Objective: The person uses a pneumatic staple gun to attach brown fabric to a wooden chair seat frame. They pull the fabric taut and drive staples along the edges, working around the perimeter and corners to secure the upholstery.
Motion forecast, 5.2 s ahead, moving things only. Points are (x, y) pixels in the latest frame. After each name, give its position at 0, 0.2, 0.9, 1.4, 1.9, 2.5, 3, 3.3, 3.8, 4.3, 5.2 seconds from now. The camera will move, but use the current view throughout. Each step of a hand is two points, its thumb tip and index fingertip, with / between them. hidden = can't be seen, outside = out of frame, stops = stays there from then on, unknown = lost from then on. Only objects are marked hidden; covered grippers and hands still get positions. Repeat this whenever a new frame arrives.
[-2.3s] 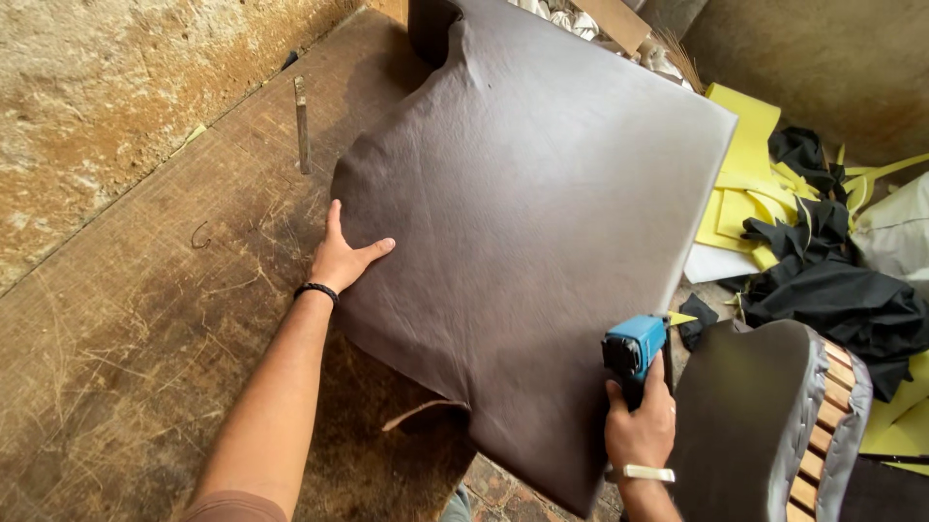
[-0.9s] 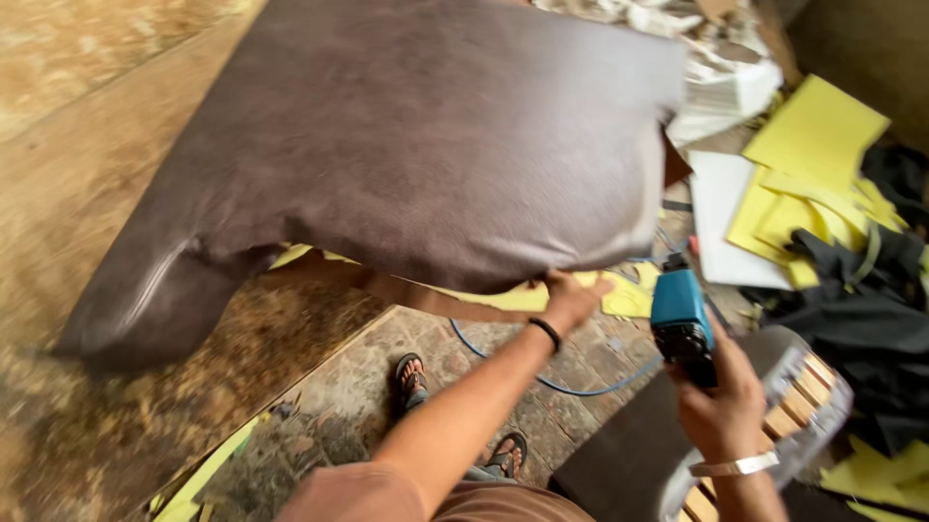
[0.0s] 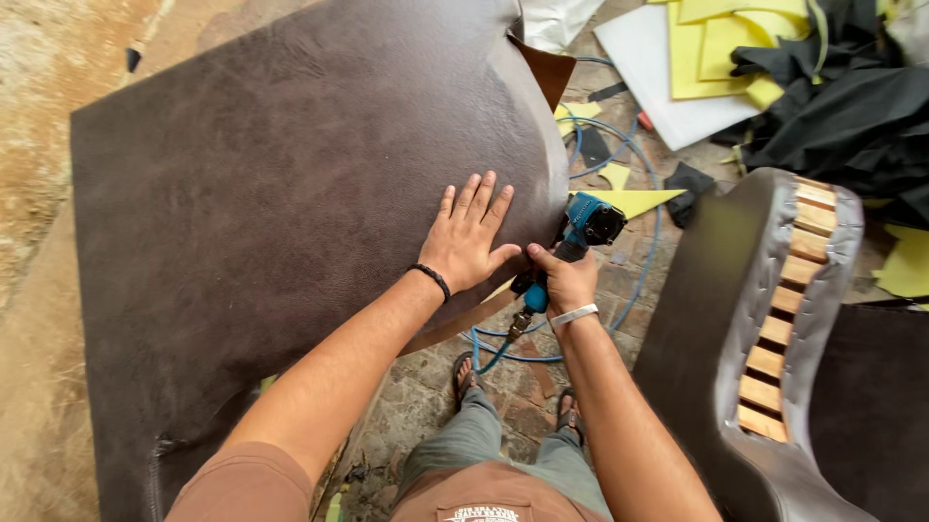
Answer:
blue pneumatic staple gun: (581, 236) (545, 224) (525, 284) (583, 272) (553, 184) (611, 150) (521, 176) (522, 179) (531, 188) (516, 201) (506, 211)
brown leather-covered chair frame: (305, 210) (308, 208) (316, 192) (299, 190) (329, 198) (335, 193) (320, 210) (319, 209) (328, 204) (333, 202) (324, 208)
left hand: (514, 245)/(504, 181) (505, 234)/(477, 149) (490, 238)/(468, 152) (455, 282)/(456, 212) (477, 162)/(432, 120) (481, 162)/(410, 117) (479, 164)/(411, 118) (478, 164)/(413, 121) (472, 164)/(403, 123) (461, 190)/(404, 150) (457, 226)/(386, 191)
right hand: (527, 243)/(547, 240) (516, 235)/(531, 231) (513, 291)/(511, 283) (562, 274)/(565, 279) (527, 215)/(538, 213) (592, 183)/(599, 180) (512, 204)/(513, 202) (509, 205)/(514, 201) (523, 214)/(515, 195) (517, 222)/(499, 208) (511, 229)/(486, 224)

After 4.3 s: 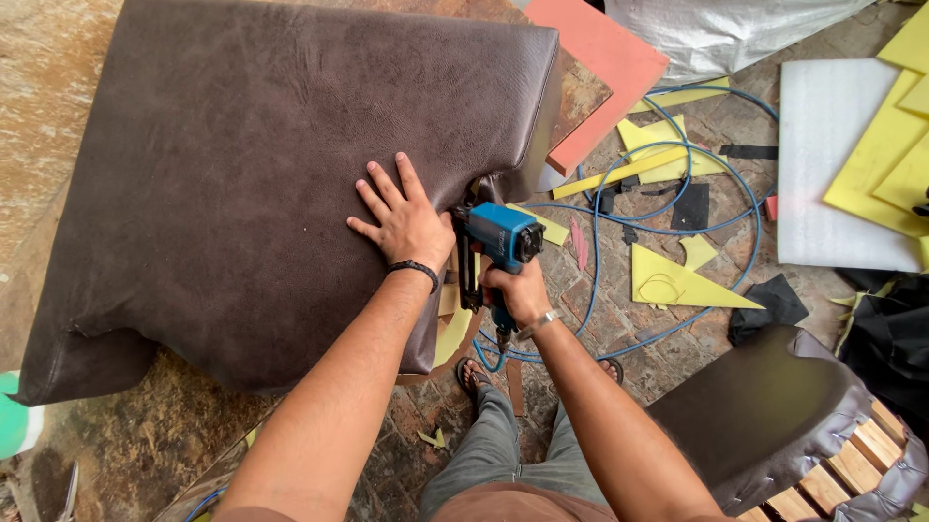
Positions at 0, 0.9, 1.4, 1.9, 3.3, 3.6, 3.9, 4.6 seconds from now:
blue pneumatic staple gun: (496, 254) (480, 261) (473, 278) (479, 292) (497, 267) (502, 263) (514, 322) (493, 323)
brown leather-covered chair frame: (290, 191) (279, 195) (274, 197) (278, 194) (290, 176) (297, 168) (301, 171) (305, 170)
left hand: (445, 216)/(395, 151) (424, 254)/(358, 192) (425, 268)/(363, 195) (423, 282)/(356, 223) (442, 299)/(447, 255) (460, 273)/(453, 263) (450, 277)/(437, 226) (447, 274)/(438, 227)
right hand: (484, 280)/(477, 253) (473, 286)/(456, 262) (470, 303)/(451, 284) (468, 317)/(451, 296) (456, 286)/(474, 265) (463, 274)/(482, 258) (496, 342)/(487, 318) (478, 346)/(465, 323)

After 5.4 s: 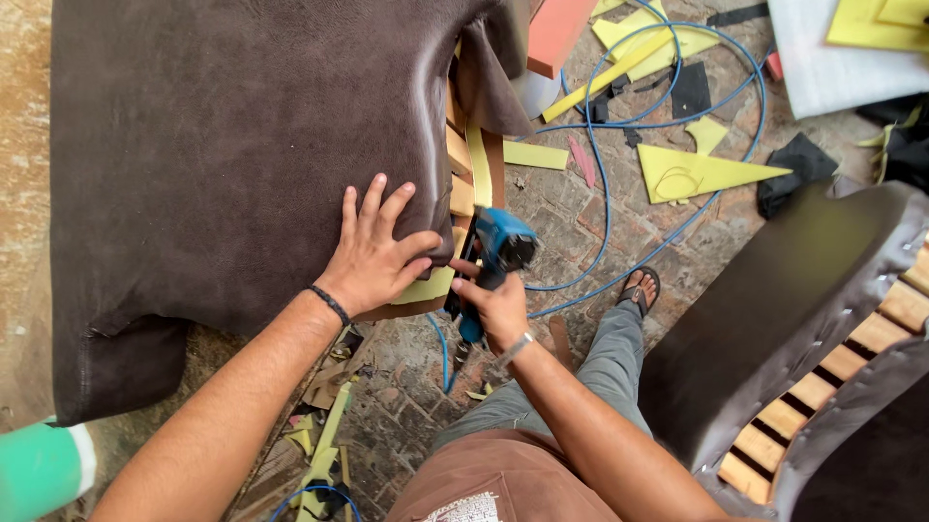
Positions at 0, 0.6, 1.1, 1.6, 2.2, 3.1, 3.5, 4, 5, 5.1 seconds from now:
blue pneumatic staple gun: (493, 257) (493, 226) (482, 298) (477, 285) (490, 296) (511, 267) (564, 149) (452, 294) (412, 304) (434, 315)
brown leather-covered chair frame: (254, 145) (269, 169) (264, 179) (268, 176) (266, 163) (342, 148) (334, 173) (353, 179) (374, 158) (368, 155)
left hand: (425, 264)/(428, 243) (445, 237)/(450, 223) (439, 234)/(440, 176) (439, 231)/(444, 174) (445, 209)/(441, 147) (162, 349)/(142, 357) (264, 377)/(251, 398) (346, 296)/(266, 255) (331, 300)/(258, 270) (332, 302)/(257, 273)
right hand: (455, 283)/(470, 253) (449, 243)/(483, 224) (465, 315)/(465, 295) (455, 306)/(450, 284) (473, 310)/(466, 291) (468, 304)/(474, 289) (512, 193)/(517, 171) (436, 335)/(436, 325) (406, 332)/(413, 328) (424, 343)/(433, 335)

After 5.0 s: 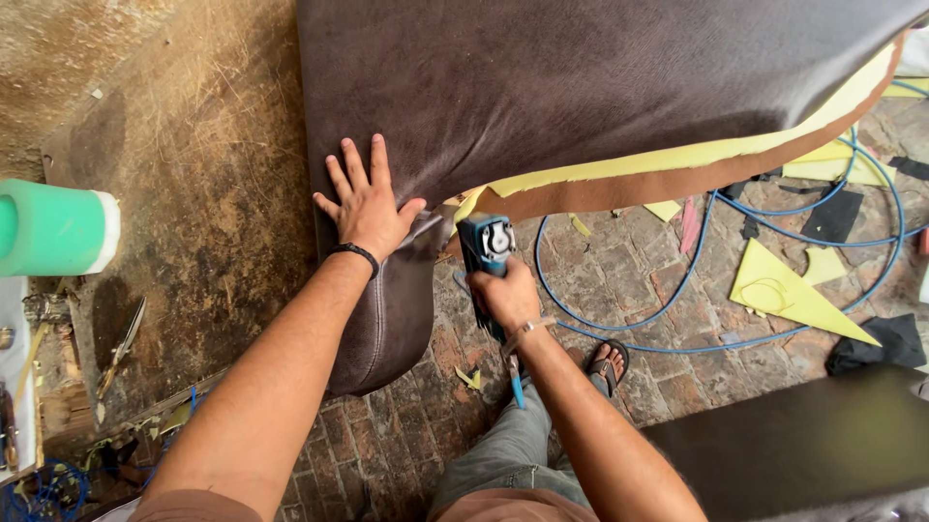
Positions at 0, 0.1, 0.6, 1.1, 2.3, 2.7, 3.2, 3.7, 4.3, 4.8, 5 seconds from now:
blue pneumatic staple gun: (486, 254) (502, 275) (502, 115) (503, 100) (506, 125) (500, 249) (484, 239) (480, 238) (582, 204) (659, 169) (647, 155)
brown leather-covered chair frame: (552, 94) (551, 88) (578, 72) (564, 73) (567, 80) (555, 76) (554, 77) (561, 74) (593, 52) (589, 33) (589, 38)
left hand: (422, 205)/(376, 135) (424, 207)/(374, 137) (432, 243)/(426, 244) (417, 277)/(418, 279) (436, 215)/(371, 134) (438, 206)/(372, 130) (441, 205)/(377, 133) (435, 206)/(378, 128) (497, 171)/(490, 97) (589, 137)/(632, 59) (585, 143)/(612, 34)
right hand: (476, 277)/(482, 277) (489, 298)/(497, 294) (506, 139)/(459, 91) (445, 211)/(453, 215) (516, 169)/(504, 93) (479, 274)/(485, 271) (458, 266)/(461, 241) (454, 264)/(458, 241) (549, 199)/(552, 201) (605, 150)/(633, 162) (604, 140)/(631, 149)

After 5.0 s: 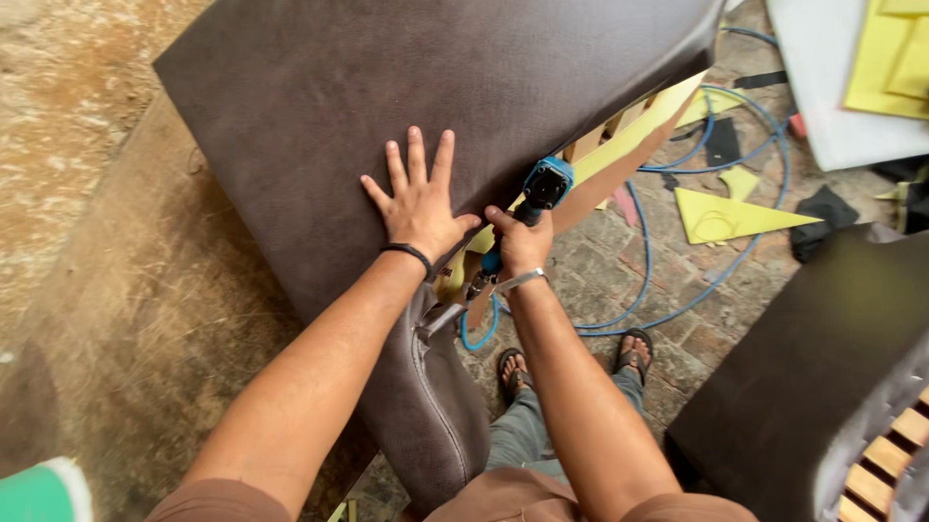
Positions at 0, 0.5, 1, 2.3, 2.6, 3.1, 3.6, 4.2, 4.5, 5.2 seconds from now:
blue pneumatic staple gun: (537, 199) (505, 257) (505, 255) (477, 269) (513, 258) (600, 167) (621, 119) (619, 146) (577, 220) (549, 225)
brown leather-covered chair frame: (428, 145) (437, 132) (436, 124) (426, 128) (430, 119) (422, 86) (421, 78) (416, 75) (415, 72) (405, 81)
left hand: (475, 224)/(445, 133) (467, 212)/(443, 125) (460, 219)/(443, 123) (432, 241)/(405, 152) (441, 233)/(407, 151) (541, 138)/(554, 82) (558, 145)/(551, 71) (559, 153)/(544, 41) (554, 152)/(543, 42) (492, 183)/(493, 85)
right hand: (492, 210)/(518, 205) (481, 277)/(490, 259) (484, 276)/(487, 253) (475, 297)/(467, 278) (502, 278)/(499, 276) (568, 161)/(574, 170) (579, 128)/(603, 122) (585, 157)/(598, 156) (564, 217)/(566, 220) (530, 232)/(529, 217)

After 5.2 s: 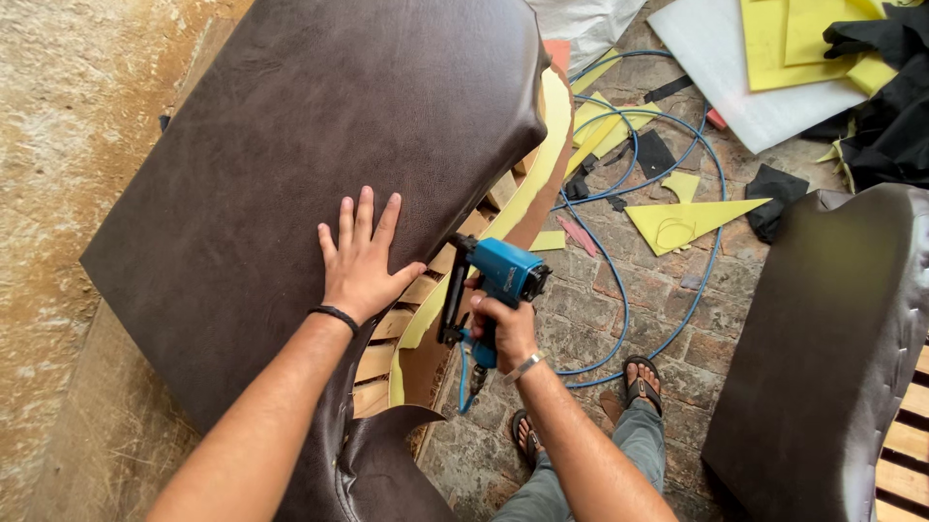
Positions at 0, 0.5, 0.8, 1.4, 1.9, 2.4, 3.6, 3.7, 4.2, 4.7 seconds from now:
blue pneumatic staple gun: (496, 287) (482, 295) (493, 290) (489, 311) (554, 255) (557, 193) (573, 168) (567, 165) (559, 176) (557, 180)
brown leather-covered chair frame: (322, 203) (338, 188) (344, 189) (330, 183) (301, 191) (339, 150) (364, 145) stops
left hand: (427, 265)/(399, 186) (434, 259)/(415, 179) (419, 242)/(414, 178) (421, 209)/(398, 168) (493, 149)/(476, 96) (498, 167)/(492, 97) (501, 140)/(471, 76) (502, 146)/(473, 77) (499, 155)/(476, 81) (506, 149)/(478, 76)
right hand: (473, 300)/(470, 286) (459, 309)/(458, 294) (469, 302)/(467, 287) (470, 332)/(472, 312) (530, 272)/(531, 254) (541, 207)/(536, 188) (558, 180)/(546, 171) (556, 177)/(543, 172) (552, 188)/(532, 184) (548, 193)/(534, 191)

